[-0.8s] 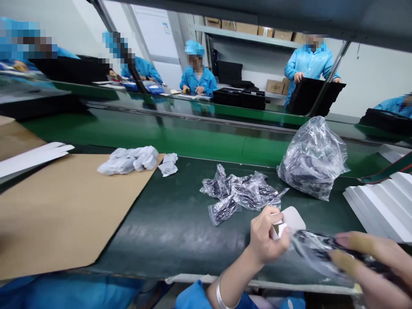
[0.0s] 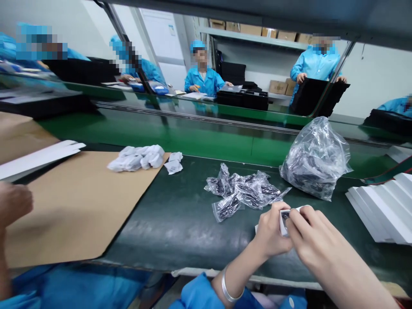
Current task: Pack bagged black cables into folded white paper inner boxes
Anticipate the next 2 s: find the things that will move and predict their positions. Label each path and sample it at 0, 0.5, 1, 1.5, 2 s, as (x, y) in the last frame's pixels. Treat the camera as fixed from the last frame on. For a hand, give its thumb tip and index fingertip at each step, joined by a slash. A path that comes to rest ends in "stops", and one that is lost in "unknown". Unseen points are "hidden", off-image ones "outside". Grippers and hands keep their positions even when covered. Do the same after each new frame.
long white paper box: (284, 222) (290, 233) (287, 216) (283, 220) (283, 228)
left hand: (296, 231)/(288, 210) (306, 235)/(299, 210) (291, 222)/(282, 211) (293, 227)/(278, 211) (290, 232)/(280, 215)
right hand: (295, 229)/(288, 229) (312, 226)/(293, 216) (291, 229)/(285, 227) (297, 229)/(284, 226) (290, 238)/(283, 225)

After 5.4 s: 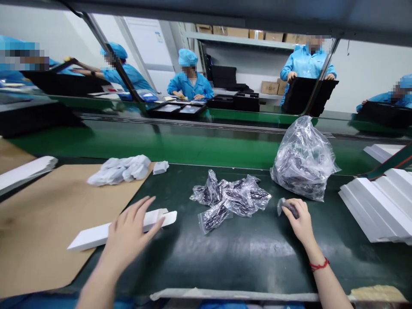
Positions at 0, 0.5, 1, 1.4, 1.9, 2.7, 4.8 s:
long white paper box: (119, 230) (193, 219) (278, 236) (274, 233) (275, 232) (267, 236) hidden
bagged black cable: (288, 208) (295, 213) (291, 221) (286, 232) (281, 231) hidden hidden
left hand: (159, 218)/(160, 217) (203, 222)/(194, 209) (283, 248)/(279, 232) (290, 242)/(277, 220) (288, 243)/(273, 221) (287, 247)/(273, 222) (218, 236)/(214, 227)
right hand: (284, 208)/(286, 205) (310, 207)/(312, 202) unknown

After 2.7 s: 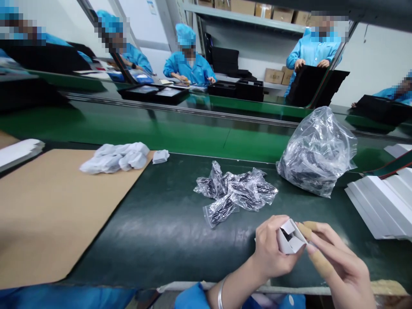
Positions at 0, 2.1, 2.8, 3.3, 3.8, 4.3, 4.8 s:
long white paper box: hidden hidden hidden hidden (52, 238) (52, 238) (144, 221)
handful of bagged black cables: hidden hidden hidden (320, 161) (296, 177) (264, 200) (269, 203)
left hand: (306, 246)/(290, 220) (227, 230)/(220, 220) (225, 228)/(225, 224) (228, 231)/(230, 229) (225, 231)/(230, 231) (208, 225)/(214, 221) (175, 195)/(162, 196)
right hand: (306, 248)/(298, 232) (348, 216)/(351, 200) unknown

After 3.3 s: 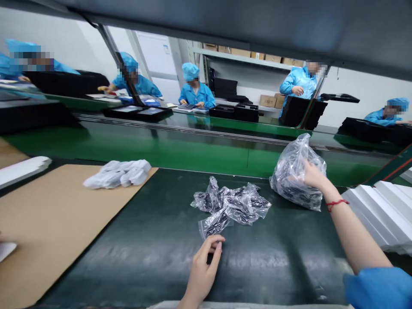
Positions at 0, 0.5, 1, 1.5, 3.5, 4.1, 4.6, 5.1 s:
long white paper box: hidden (63, 246) (63, 246) (142, 234) (266, 244) (267, 241) (271, 241) (271, 234)
bagged black cable: hidden hidden hidden (266, 232) hidden (279, 243) hidden hidden
handful of bagged black cables: (303, 174) (282, 189) (255, 208) (261, 213) stops
left hand: (221, 243)/(224, 243) (219, 243)/(223, 245) (203, 238)/(209, 234) (173, 209)/(160, 210) (284, 265)/(276, 241) (283, 255)/(271, 227) (277, 250)/(272, 228) (277, 243)/(267, 224)

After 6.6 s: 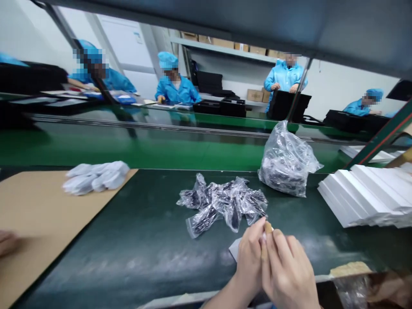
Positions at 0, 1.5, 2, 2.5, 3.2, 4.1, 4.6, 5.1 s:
long white paper box: hidden hidden hidden (79, 234) (99, 232) (234, 224) (265, 210) (262, 206)
handful of bagged black cables: hidden hidden hidden (282, 171) (287, 154) (237, 192) stops
left hand: (263, 237)/(260, 220) (203, 240)/(199, 229) (202, 239)/(200, 231) (204, 240)/(204, 232) (144, 229)/(145, 210) (238, 239)/(233, 225) (281, 229)/(272, 219) (280, 219)/(273, 208)
right hand: (268, 247)/(264, 236) (333, 187)/(348, 183) unknown

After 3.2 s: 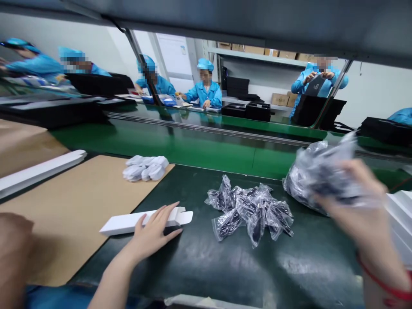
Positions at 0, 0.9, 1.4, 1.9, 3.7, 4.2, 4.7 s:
long white paper box: (145, 221) (284, 253) (314, 240) (309, 233) stops
bagged black cable: hidden (319, 263) hidden hidden (339, 271) (329, 272) (317, 253)
handful of bagged black cables: (335, 174) (264, 202) stops
left hand: (177, 224)/(178, 206) (275, 263)/(269, 244) (321, 260)/(309, 244) (318, 246)/(310, 232) (317, 253)/(304, 236) (315, 256)/(298, 227) (322, 265)/(302, 231)
right hand: (308, 186)/(317, 167) (319, 267)/(321, 254) unknown

